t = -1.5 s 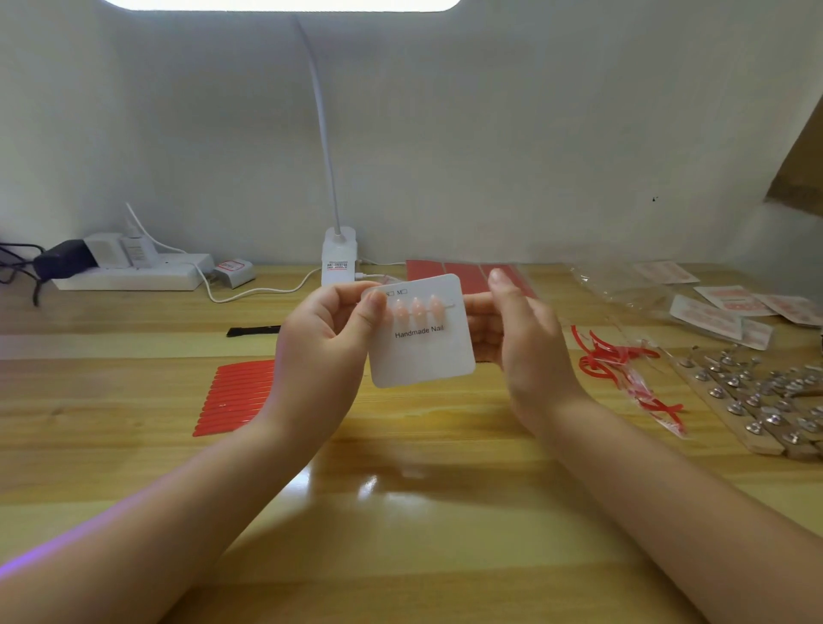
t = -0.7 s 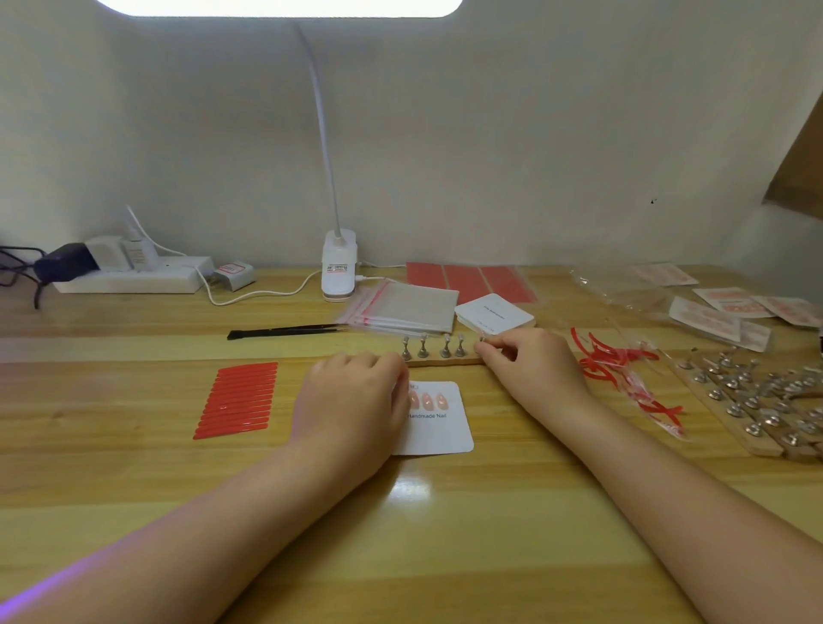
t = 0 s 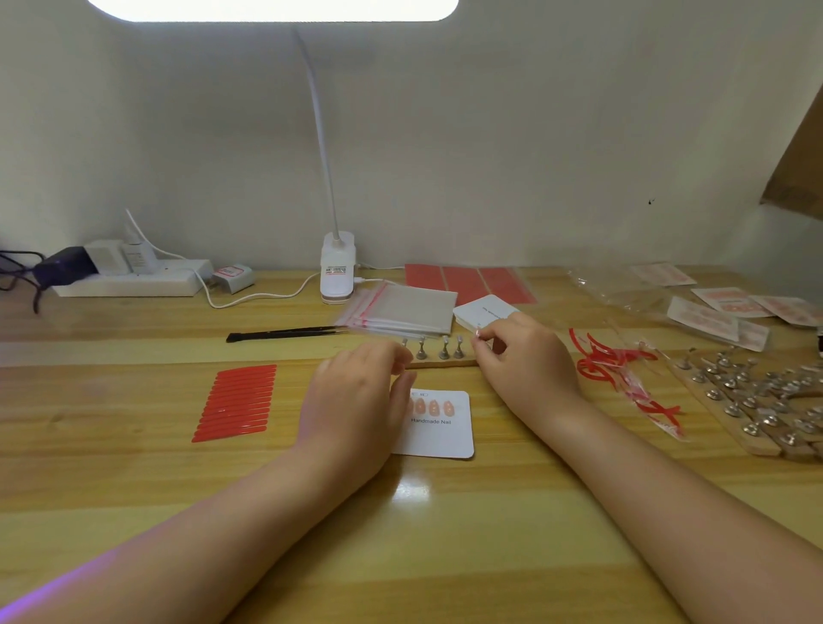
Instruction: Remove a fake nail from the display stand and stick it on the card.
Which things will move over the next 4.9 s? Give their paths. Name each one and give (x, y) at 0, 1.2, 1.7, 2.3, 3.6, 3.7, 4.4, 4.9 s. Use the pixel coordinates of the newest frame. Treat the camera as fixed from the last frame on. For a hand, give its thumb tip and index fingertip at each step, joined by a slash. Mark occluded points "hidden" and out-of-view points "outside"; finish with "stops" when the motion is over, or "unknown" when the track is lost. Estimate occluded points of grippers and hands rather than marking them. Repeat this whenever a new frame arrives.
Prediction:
small pink fake nail: (477, 335) (430, 341) (468, 340) hidden (410, 357) (409, 359) hidden hidden
left hand: (410, 370)/(408, 357) (389, 338)/(398, 341) (402, 355)/(409, 356) (402, 356)/(409, 355) (410, 358)/(412, 366) (409, 358)/(415, 369) (401, 355)/(406, 361) (404, 372)/(405, 374)
right hand: (480, 333)/(476, 335) (431, 352)/(428, 349) (467, 339)/(467, 345) (483, 343)/(495, 335) (410, 366)/(407, 361) (409, 369)/(407, 361) (419, 360)/(420, 349) (441, 458)/(446, 386)

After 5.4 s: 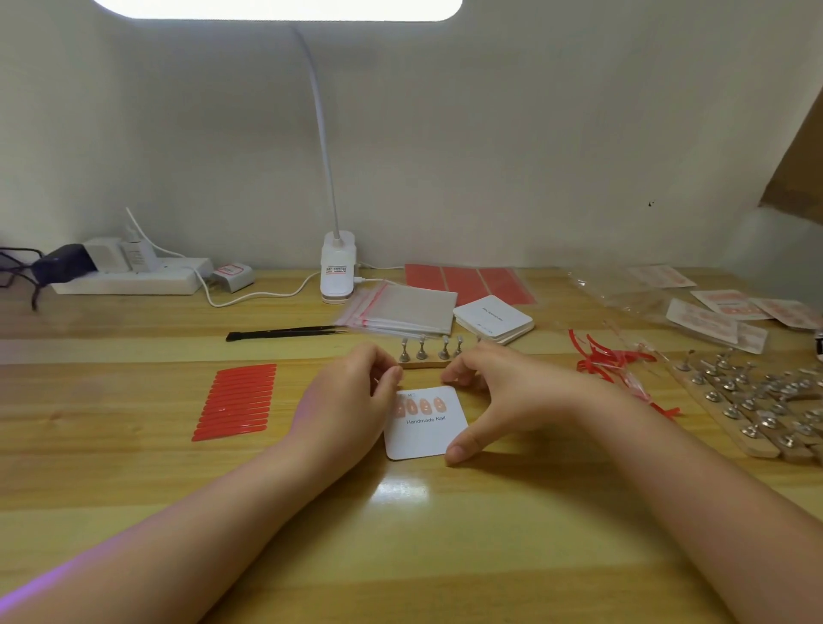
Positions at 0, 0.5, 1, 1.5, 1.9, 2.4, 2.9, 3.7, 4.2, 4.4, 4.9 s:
white nail display card: (426, 422) (422, 397) (402, 339) (388, 326) (389, 322) (391, 323) (389, 298) (411, 314) (409, 324) (414, 333) (419, 373)
small pink fake nail: hidden hidden hidden hidden (397, 282) (406, 287) (421, 276) (446, 287) (444, 297) (445, 309) hidden
left hand: (396, 364)/(398, 371) (387, 348)/(391, 358) (359, 299)/(365, 308) (390, 285)/(387, 283) (385, 280)/(378, 281) (400, 290)/(394, 290) (371, 297)/(377, 260) (384, 287)/(373, 271) (384, 299)/(373, 287) (390, 309)/(375, 295) (404, 358)/(388, 355)
right hand: (443, 456)/(435, 374) (431, 438)/(437, 357) (427, 334)/(419, 344) (415, 315)/(407, 337) (400, 310)/(389, 324) (406, 309)/(391, 320) (424, 302)/(409, 306) (442, 286)/(431, 308) (445, 293)/(425, 322) (444, 302)/(430, 327) (438, 348)/(439, 370)

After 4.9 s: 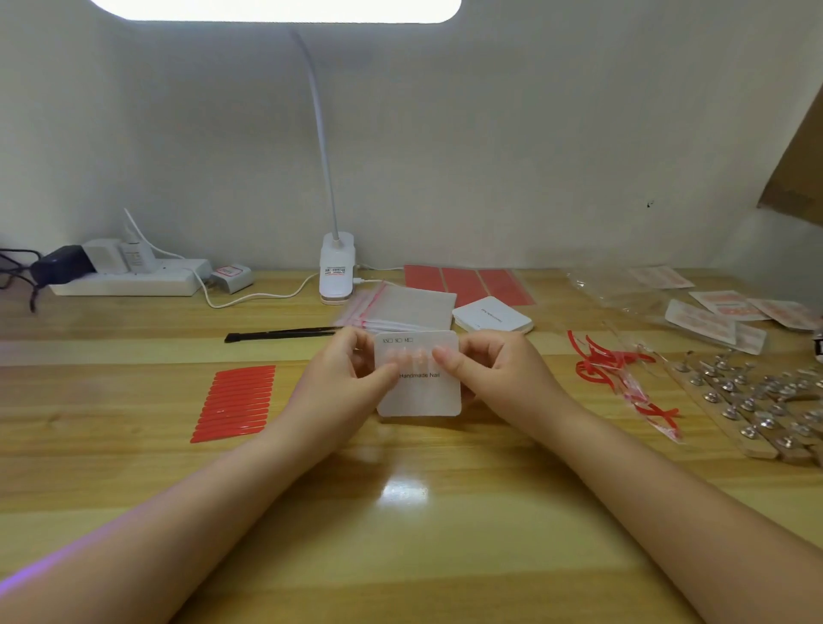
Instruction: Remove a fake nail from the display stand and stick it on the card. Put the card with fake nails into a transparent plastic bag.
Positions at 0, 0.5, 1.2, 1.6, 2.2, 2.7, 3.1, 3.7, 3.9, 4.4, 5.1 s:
white nail display card: (418, 374) (425, 390) (416, 392) (418, 399) (415, 418) (422, 404) stops
left hand: (403, 359)/(387, 356) (406, 355)/(418, 365) (418, 362)/(419, 359) (417, 367)/(415, 364) (409, 375)/(396, 363) (254, 315)/(246, 344) outside outside outside outside outside
right hand: (437, 349)/(438, 372) (431, 355)/(424, 370) (421, 363)/(408, 370) (417, 375)/(406, 370) (425, 367)/(424, 361) (392, 422)/(396, 366) (325, 400)/(321, 377) (282, 398)/(295, 395) (283, 399)/(296, 396) (283, 401)/(296, 401) (308, 419)/(296, 411)

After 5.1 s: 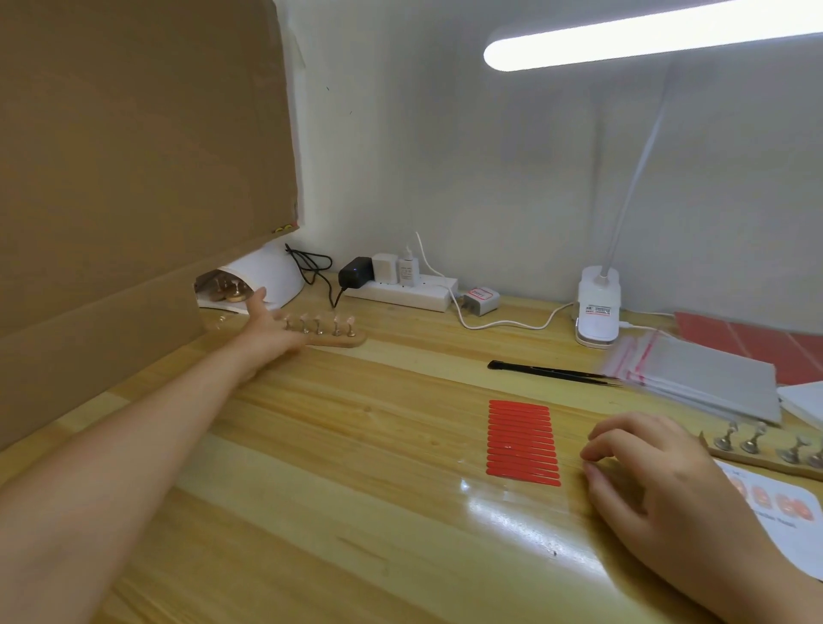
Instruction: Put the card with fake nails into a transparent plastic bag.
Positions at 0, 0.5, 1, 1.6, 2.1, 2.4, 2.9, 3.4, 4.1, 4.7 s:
wooden nail stand with metal pegs: (781, 463) (781, 463) (781, 463) (781, 463) (781, 463) (781, 463) (781, 463) (781, 463) (791, 457) outside
wooden nail stand with metal pegs: (318, 338) (331, 348) (423, 328) (625, 420) (621, 423) (622, 385) (761, 479) (773, 469) (708, 409) outside
left hand: (310, 341)/(270, 291) (316, 362)/(294, 310) (398, 344)/(371, 279) (579, 414)/(554, 331) (566, 415)/(563, 341) (561, 391)/(561, 327) (677, 453)/(670, 376) (693, 447)/(682, 368) (627, 412)/(620, 351) (719, 429)/(700, 348)
right hand: (594, 482)/(592, 473) (604, 451)/(607, 452) (744, 481)/(742, 474) (786, 562)/(771, 510) (790, 556)/(776, 496) outside outside outside (816, 460)/(815, 443) outside

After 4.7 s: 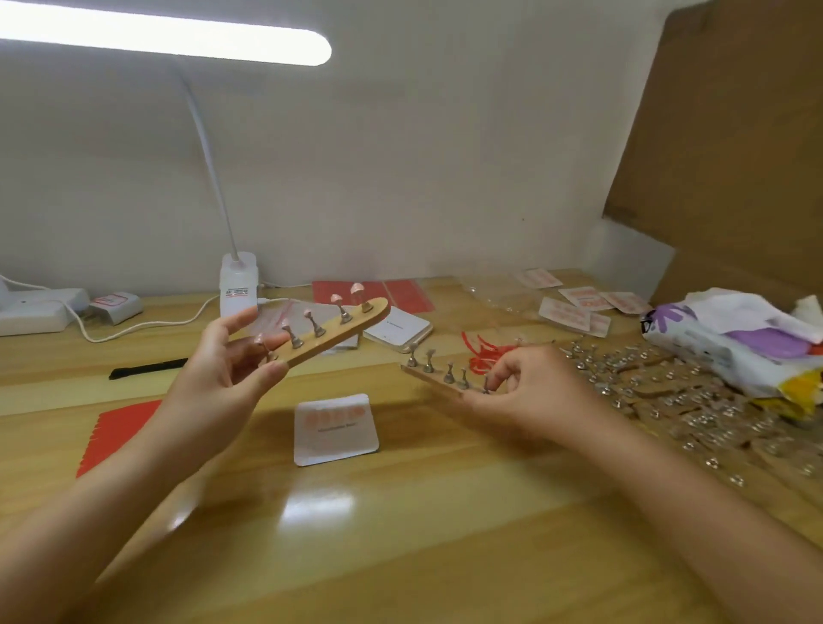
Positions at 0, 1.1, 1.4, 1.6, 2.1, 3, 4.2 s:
wooden nail stand with metal pegs: (447, 385) (654, 439) (643, 433) (636, 429) (636, 429) hidden hidden
wooden nail stand with metal pegs: (321, 338) (447, 359) (353, 338) (304, 358) (301, 376) (293, 377) (293, 377)
sheet of red adhesive strips: (118, 435) (118, 435) (118, 435) (118, 435) (118, 435) (121, 423) (240, 356)
left hand: (281, 366)/(262, 308) (387, 374)/(375, 317) (309, 356)/(296, 302) (268, 372)/(255, 319) (277, 387)/(248, 321) (147, 467)/(150, 410) (264, 286)/(271, 338)
right hand: (459, 398)/(492, 397) (632, 445)/(687, 447) (462, 352)/(490, 359) (382, 362)/(402, 348) (338, 400)/(359, 393) (340, 379)/(337, 363) (275, 355)/(282, 318)

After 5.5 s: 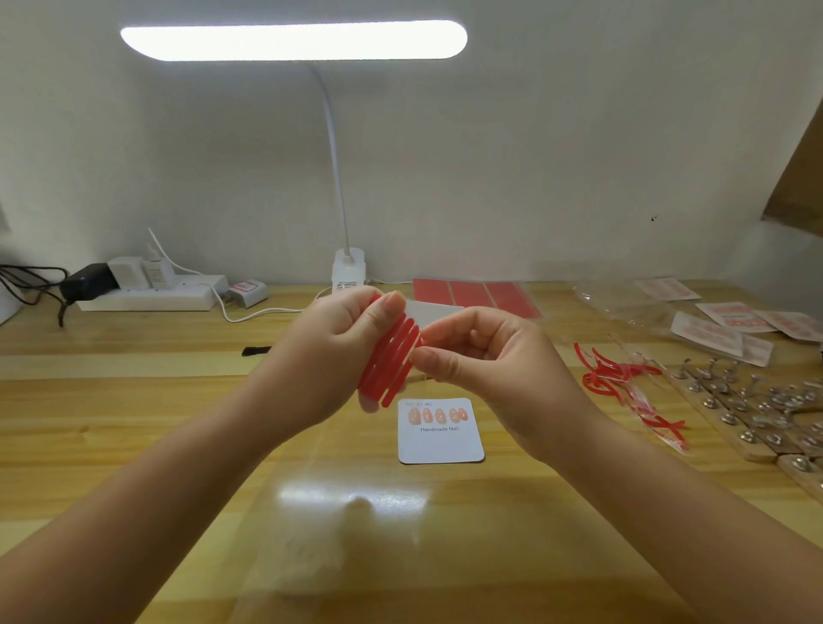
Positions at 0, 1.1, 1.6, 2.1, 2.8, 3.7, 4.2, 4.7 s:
white nail display card: (440, 430) (440, 430) (440, 430) (440, 430) (440, 430) (430, 395) (417, 294) (433, 291)
small pink fake nail: (463, 414) (463, 414) (463, 414) (463, 414) (463, 414) (461, 380) (453, 271) (473, 276)
sheet of red adhesive strips: (387, 356) (356, 335) (298, 319) (272, 388) stops
single red adhesive strip: (403, 371) (396, 346) (409, 327) (407, 344) (413, 347) (377, 346) (397, 300) (391, 283)
left hand: (404, 295)/(400, 337) (369, 273)/(360, 320) (319, 305)/(316, 263) (373, 312)/(377, 307) (413, 348)/(408, 354) (388, 342)/(388, 350) (398, 307)/(401, 305) (395, 301)/(389, 300)
right hand: (415, 361)/(417, 343) (424, 343)/(428, 347) (442, 323)/(444, 332) (437, 337)/(437, 348) (438, 337)/(444, 340) (438, 434)/(453, 372) (449, 307)/(452, 286) (469, 315)/(456, 314)

